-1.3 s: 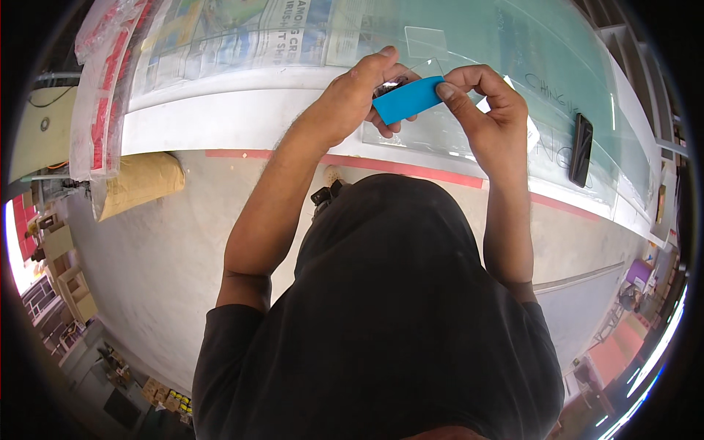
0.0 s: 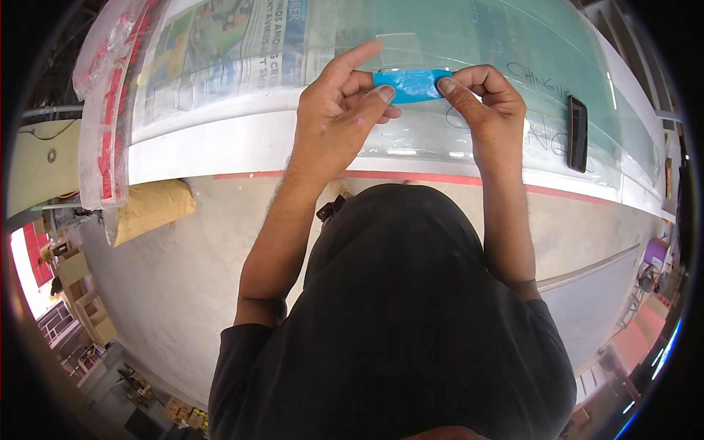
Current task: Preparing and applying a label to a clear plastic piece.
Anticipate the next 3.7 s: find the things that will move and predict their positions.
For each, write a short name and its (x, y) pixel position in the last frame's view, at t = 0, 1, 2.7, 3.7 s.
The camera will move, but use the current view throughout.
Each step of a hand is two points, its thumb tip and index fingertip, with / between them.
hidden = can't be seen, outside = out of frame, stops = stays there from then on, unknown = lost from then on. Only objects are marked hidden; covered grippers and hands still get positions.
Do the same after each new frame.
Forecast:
blue label strip: (411, 86) (405, 80) (447, 128) (435, 105)
clear plastic piece with black marking: (409, 79) (405, 77) (441, 133) (428, 112)
left hand: (386, 86)/(379, 57) (383, 84)/(380, 61) (400, 113)/(407, 102) (417, 128)/(413, 97)
right hand: (443, 84)/(449, 86) (439, 79)/(444, 74) (485, 149)/(492, 145) (462, 115)/(452, 113)

